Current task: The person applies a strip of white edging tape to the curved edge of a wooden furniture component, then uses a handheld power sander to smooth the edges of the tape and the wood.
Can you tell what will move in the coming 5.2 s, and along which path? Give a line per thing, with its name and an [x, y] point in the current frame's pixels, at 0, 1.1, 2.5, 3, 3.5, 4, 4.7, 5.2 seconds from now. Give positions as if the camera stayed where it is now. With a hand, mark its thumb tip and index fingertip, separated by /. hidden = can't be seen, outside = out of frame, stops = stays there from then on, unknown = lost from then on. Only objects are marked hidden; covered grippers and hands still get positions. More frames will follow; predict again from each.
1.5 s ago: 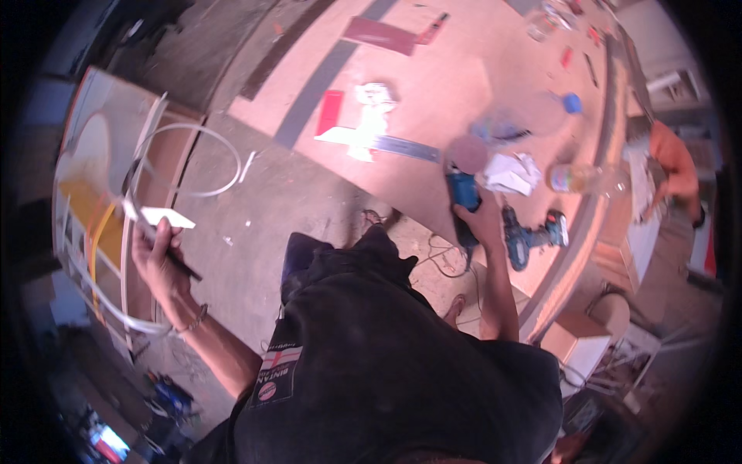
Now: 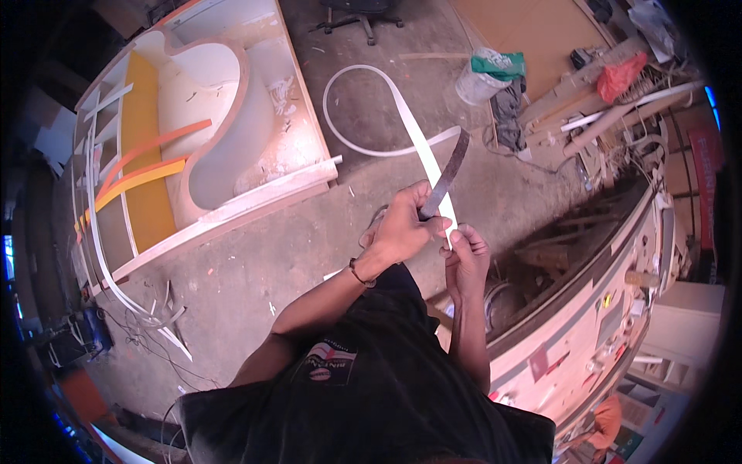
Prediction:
white edging tape strip: [400, 102] outside outside outside outside [200, 1] [190, 13] [190, 13]
dark flexible sanding strip: [448, 174] outside hidden outside outside [181, 18] hidden hidden
left hand: [452, 218]/[445, 205] outside outside outside outside [177, 17]/[182, 18] [165, 30]/[170, 30] [165, 31]/[169, 31]
right hand: [455, 230]/[456, 228] outside outside outside outside outside [200, 2]/[199, 5] [200, 3]/[198, 6]

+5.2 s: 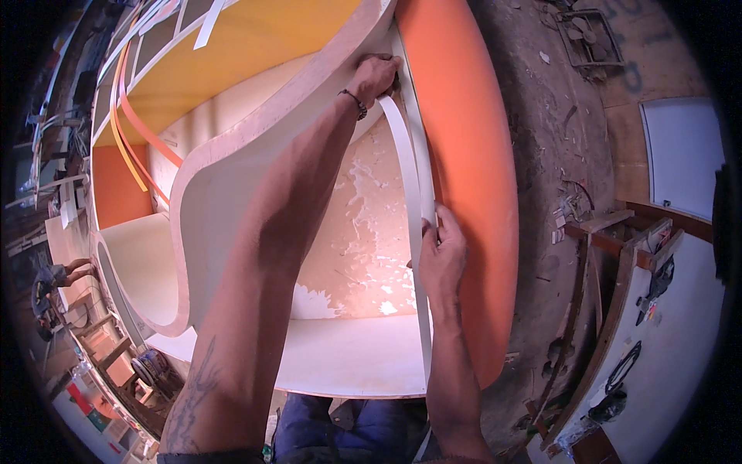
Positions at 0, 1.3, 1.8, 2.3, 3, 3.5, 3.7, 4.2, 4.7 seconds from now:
white edging tape strip: [422, 162] [424, 156] [424, 158] [425, 160] [424, 160] [424, 160] [425, 160] [423, 162] [412, 185]
left hand: [399, 61]/[400, 75] [402, 61]/[399, 77] [402, 60]/[400, 77] [402, 60]/[400, 76] [402, 60]/[400, 77] [402, 60]/[399, 78] [402, 60]/[400, 78] [402, 58]/[401, 76] [404, 82]/[395, 101]
right hand: [427, 223]/[429, 203] [434, 227]/[440, 202] [434, 228]/[439, 203] [435, 227]/[440, 200] [434, 227]/[440, 200] [434, 227]/[440, 200] [435, 227]/[440, 200] [429, 225]/[438, 201] [427, 261]/[432, 235]

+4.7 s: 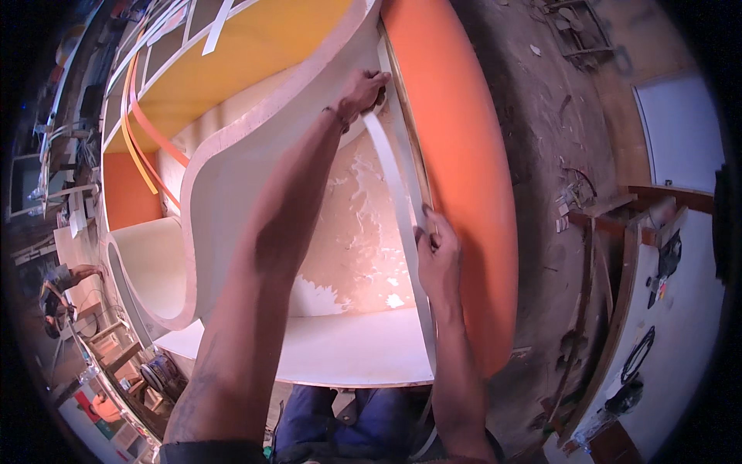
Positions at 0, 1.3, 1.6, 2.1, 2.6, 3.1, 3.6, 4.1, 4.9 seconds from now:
white edging tape strip: [408, 162] hidden hidden hidden hidden [78, 402] [74, 376] [51, 351] [58, 346]
right hand: [426, 232]/[430, 208] outside outside outside [123, 444]/[122, 442] [104, 393]/[105, 392] [96, 367]/[97, 363] [72, 319]/[74, 319] [72, 325]/[73, 323]

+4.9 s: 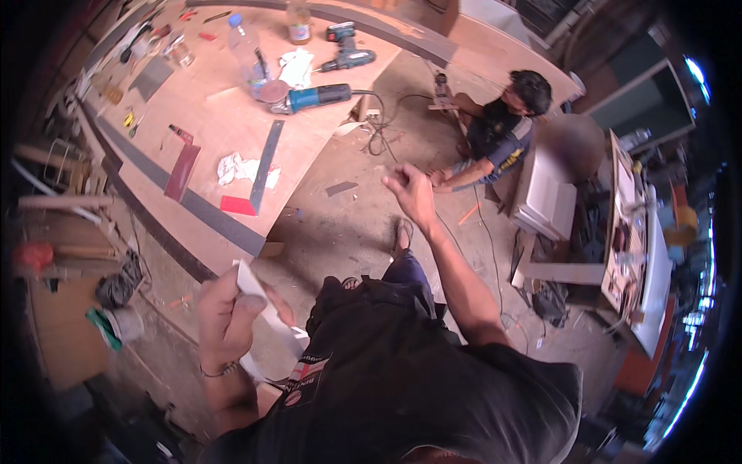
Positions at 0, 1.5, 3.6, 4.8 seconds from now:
white edging tape strip: [276, 322] [414, 273] [493, 268] [369, 296]
blue angle grinder with sanding disc: [306, 99] [352, 127] [520, 209] [493, 182]
left hand: [258, 289]/[272, 294] [372, 251]/[367, 257] [477, 243]/[459, 248] [406, 458]/outside
right hand: [383, 181]/[391, 171] [357, 145]/[341, 126] [539, 235]/[501, 221] [505, 206]/[465, 186]

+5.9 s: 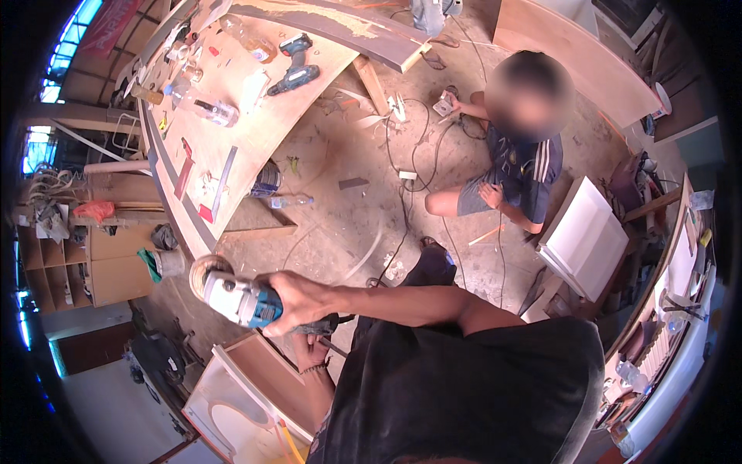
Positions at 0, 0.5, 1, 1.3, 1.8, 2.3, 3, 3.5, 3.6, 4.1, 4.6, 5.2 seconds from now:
white edging tape strip: [369, 253] [361, 180] [296, 258] [290, 258] [278, 257] [209, 289] [247, 305] [209, 311] [206, 310] [211, 314] [201, 321] [200, 329]
dark flexible sanding strip: [330, 346] hidden hidden hidden [286, 331] [254, 318] [262, 307] [238, 309] [237, 307] [241, 312] [236, 316] [233, 320]
blue angle grinder with sanding disc: [262, 306] [276, 325] [282, 295] [292, 292] [288, 291] [288, 314] [294, 311] [321, 264] [325, 262] [329, 272] [318, 279] [319, 280]
left hand: [295, 314]/[305, 317] [267, 311]/[275, 297] [243, 318]/[249, 305] [242, 322]/[243, 307] [244, 304]/[244, 303] [248, 300]/[250, 297] [270, 300]/[270, 301] [245, 298]/[250, 299] [246, 297]/[250, 298] [249, 299]/[252, 302] [244, 303]/[246, 307] [244, 308]/[241, 310]
right hand: [271, 332]/[260, 304] [289, 344]/[260, 312] [298, 320]/[265, 282] [307, 316]/[277, 282] [301, 317]/[290, 298] [288, 341]/[284, 310] [292, 335]/[289, 306] [320, 240]/[304, 261] [327, 234]/[307, 262] [327, 240]/[311, 278] [310, 248]/[302, 291] [308, 261]/[302, 282]

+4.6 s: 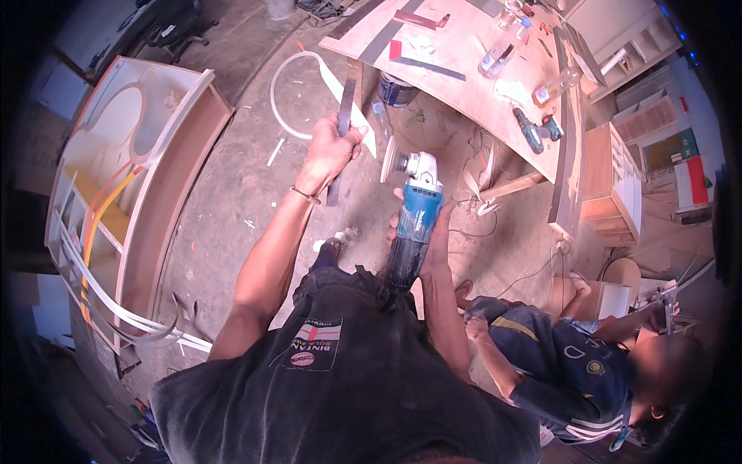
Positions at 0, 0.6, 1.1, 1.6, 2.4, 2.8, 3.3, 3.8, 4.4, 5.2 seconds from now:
right hand: [450, 200]/[398, 195] [445, 204]/[405, 192] [437, 201]/[397, 192] [430, 196]/[388, 192] stops

